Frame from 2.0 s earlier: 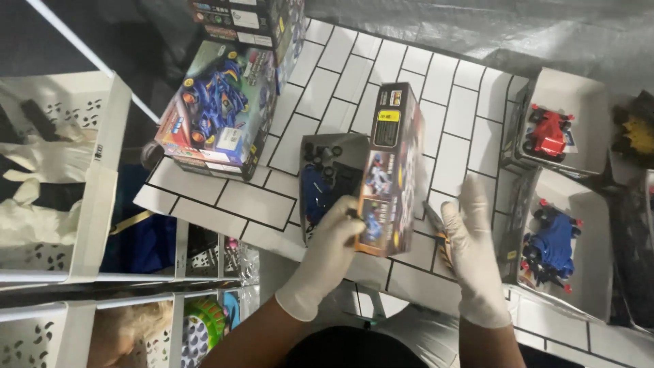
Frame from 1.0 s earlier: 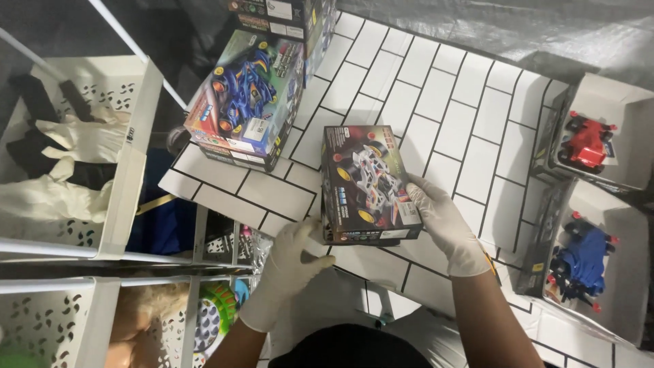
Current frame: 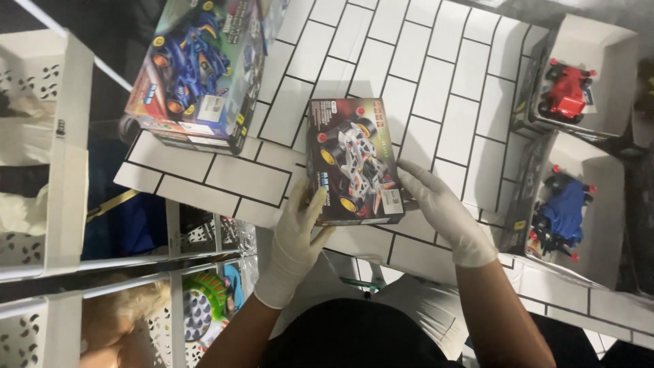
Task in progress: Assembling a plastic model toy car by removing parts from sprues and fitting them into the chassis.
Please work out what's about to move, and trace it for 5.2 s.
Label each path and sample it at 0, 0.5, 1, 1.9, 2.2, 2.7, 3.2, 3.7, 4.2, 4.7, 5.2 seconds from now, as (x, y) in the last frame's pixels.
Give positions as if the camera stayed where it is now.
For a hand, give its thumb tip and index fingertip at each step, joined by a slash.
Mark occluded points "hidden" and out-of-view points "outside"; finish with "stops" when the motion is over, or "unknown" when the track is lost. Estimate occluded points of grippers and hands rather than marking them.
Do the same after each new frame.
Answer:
dark box lid with white race car picture: (355, 159) (358, 161) (361, 159) (373, 161) (373, 158) (374, 163) (377, 162) (380, 162) (383, 157) (383, 159) (385, 164)
left hand: (334, 223)/(324, 189) (335, 226)/(327, 197) (327, 220)/(304, 189) (331, 217)/(326, 192) (330, 214)/(326, 190) (332, 216)/(328, 190) (362, 226)/(380, 197) (377, 218)/(401, 201) (386, 215)/(404, 195) (385, 222)/(406, 202) (385, 227)/(379, 174)
right hand: (400, 174)/(397, 165) (397, 228)/(401, 189) (394, 222)/(391, 193) (403, 226)/(399, 203) (406, 224)/(402, 202) (403, 229)/(398, 212) (403, 229)/(409, 194) (403, 220)/(408, 186) (409, 209)/(408, 203) (406, 211)/(409, 203) (403, 224)/(425, 184)

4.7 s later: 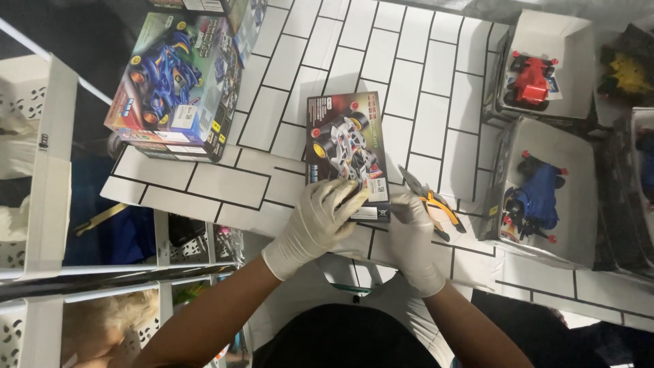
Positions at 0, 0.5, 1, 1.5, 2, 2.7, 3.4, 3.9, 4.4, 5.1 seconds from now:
dark box lid with white race car picture: (346, 153) (347, 157) (340, 155) (164, 71) (139, 59) (144, 67) stops
cardboard box tray with sticker sheet: (542, 194) (542, 194) (542, 194) (542, 194) (542, 194) (542, 194) (567, 171) (364, 184) (326, 186) (345, 207)
blue toy car body shell: (538, 197) (538, 197) (538, 197) (538, 197) (538, 197) (538, 197) (538, 197) (538, 197) (340, 195) (332, 204)
black toy car chassis: hidden hidden hidden hidden hidden hidden hidden (378, 216) (347, 221) (335, 210)
small red guide roller: hidden hidden hidden hidden hidden hidden hidden (340, 167) (340, 167) (329, 188)
small red guide roller: hidden hidden hidden hidden hidden hidden hidden (350, 163) (350, 163) (317, 170)
left hand: (353, 214)/(369, 192) (357, 220)/(343, 168) (334, 210)/(308, 167) (145, 136)/(101, 119) (106, 106)/(82, 93) (211, 164)/(206, 143) (387, 227)/(396, 214) (328, 195)/(318, 164) (343, 200)/(330, 192) (351, 223)/(312, 168)
right hand: (380, 205)/(382, 196) (373, 216)/(389, 175) (364, 221)/(370, 177) (223, 164)/(213, 115) (191, 134)/(176, 86) (399, 170)/(407, 151) (516, 209)/(520, 199) (336, 231)/(330, 213) (370, 233)/(367, 218) (387, 206)/(391, 195)

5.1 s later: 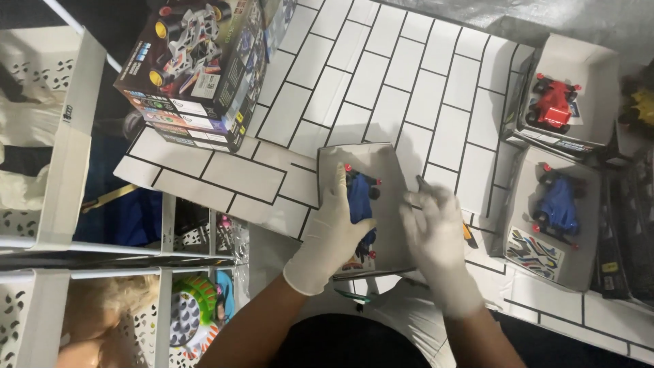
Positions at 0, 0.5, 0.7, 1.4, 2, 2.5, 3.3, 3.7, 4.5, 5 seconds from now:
blue toy car body shell: (359, 202) (352, 206) (355, 207) (343, 203) (357, 209) (355, 201) (346, 167) (355, 178) (349, 175) (338, 170)
black toy car chassis: (361, 210) (353, 214) (355, 216) (345, 213) (357, 218) (356, 212) (345, 175) (353, 183) (347, 179) (338, 173)
small red guide roller: (347, 168) (344, 169) (348, 172) (337, 164) (361, 170) (372, 169) stops
left hand: (373, 224)/(339, 166) (367, 235)/(333, 169) (363, 231)/(340, 171) (356, 232)/(337, 174) (365, 232)/(353, 177) (361, 226)/(346, 181) (360, 186)/(340, 163) (370, 193)/(352, 162) (365, 187)/(349, 174) (358, 177)/(354, 169)
right hand: (404, 212)/(410, 201) (384, 179)/(389, 181) (383, 181)/(385, 184) (380, 190)/(376, 181) (363, 175)/(369, 177) (379, 175)/(372, 172) (375, 217)/(382, 206) (376, 220)/(379, 219) (383, 222)/(378, 210) (365, 223)/(371, 211)

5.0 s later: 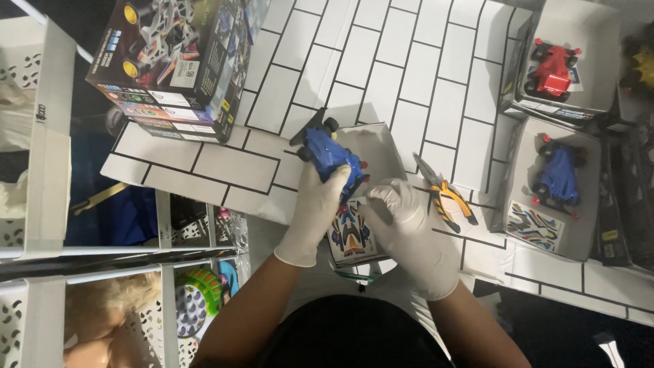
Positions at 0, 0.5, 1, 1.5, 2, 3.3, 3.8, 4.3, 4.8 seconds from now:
blue toy car body shell: (331, 156) (334, 156) (333, 155) (347, 168) (343, 167) hidden (368, 189) stops
black toy car chassis: (331, 159) (334, 159) (335, 158) (348, 171) (346, 170) (360, 196) (354, 218) (351, 218) (347, 214)
left hand: (352, 162)/(348, 153) (353, 160)/(339, 148) (353, 156)/(340, 145) (366, 165)/(354, 158) (364, 164)/(349, 155) (354, 175)/(348, 185) (358, 204)/(357, 221) (354, 206)/(354, 214) (347, 198)/(344, 201)
right hand: (363, 207)/(369, 195) (367, 204)/(365, 203) (374, 207)/(372, 195) (376, 202)/(382, 196) (374, 197)/(377, 196) (377, 195)/(377, 173) (363, 193)/(371, 192) (359, 196)/(360, 189) (355, 191)/(354, 183)

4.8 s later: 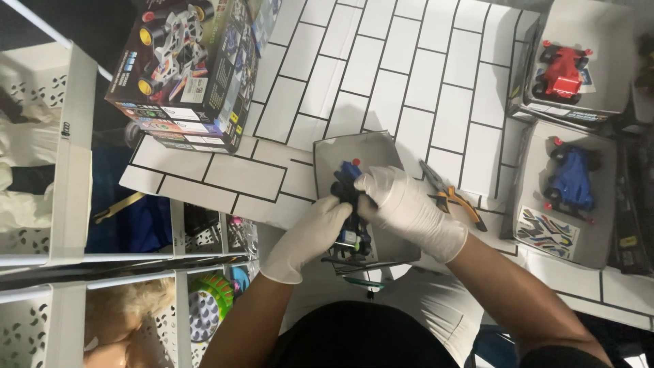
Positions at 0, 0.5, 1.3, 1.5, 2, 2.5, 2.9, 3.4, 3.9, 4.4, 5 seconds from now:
black toy car chassis: (350, 223) (346, 213) (350, 210) (349, 208) (364, 214) (359, 209) (354, 224) stops
small black plastic clip: hidden hidden (360, 188) (377, 167) stops
black toy wheel with metal axle: hidden hidden hidden hidden (385, 188) (418, 182) (375, 185) (363, 174) (355, 170) hidden hidden
left hand: (352, 207)/(350, 210) (349, 210)/(352, 214) (351, 208)/(350, 216) (353, 211)/(339, 183) (374, 194)/(369, 194) (358, 188)/(350, 186) (371, 200)/(370, 176) (358, 188)/(351, 174) (350, 183)/(340, 180) (350, 182)/(343, 165) (366, 180)/(363, 172)
right hand: (360, 199)/(359, 192) (362, 195)/(363, 180) (363, 194)/(366, 191) (387, 192)/(385, 184) (378, 189)/(376, 185) (415, 191)/(405, 176) (370, 198)/(364, 190) (346, 175)/(344, 170) (351, 179)/(360, 177) (376, 176)/(358, 160) (362, 192)/(351, 149)

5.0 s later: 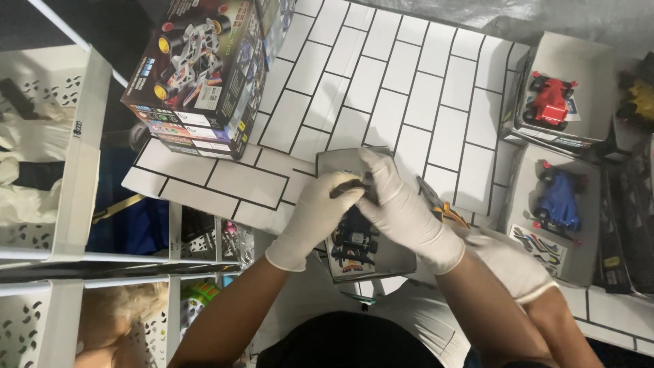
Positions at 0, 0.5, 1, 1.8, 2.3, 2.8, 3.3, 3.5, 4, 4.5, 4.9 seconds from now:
black toy car chassis: (354, 235) (354, 235) (354, 235) (354, 235) (354, 235) (354, 219) (367, 203) (370, 202) (363, 203) (342, 185) (355, 190)
small black toy tire: (345, 188) (324, 166) stops
left hand: (367, 189)/(364, 181) (317, 164)/(315, 150) (350, 197)/(349, 181) (350, 187)/(347, 173) (338, 185)/(337, 171) (345, 193)/(344, 169) (374, 191)/(368, 181) (372, 198)/(374, 189) (359, 205)/(362, 203) (340, 191)/(342, 178) (343, 193)/(345, 179)
right hand: (362, 201)/(355, 158) (380, 174)/(379, 175) (346, 183)/(350, 171) (346, 180)/(345, 173) (347, 175)/(345, 166) (377, 200)/(384, 186) (379, 199)/(383, 179) (377, 204)/(381, 195) (368, 199)/(368, 193) (367, 206)/(364, 197) (358, 214)/(357, 213)

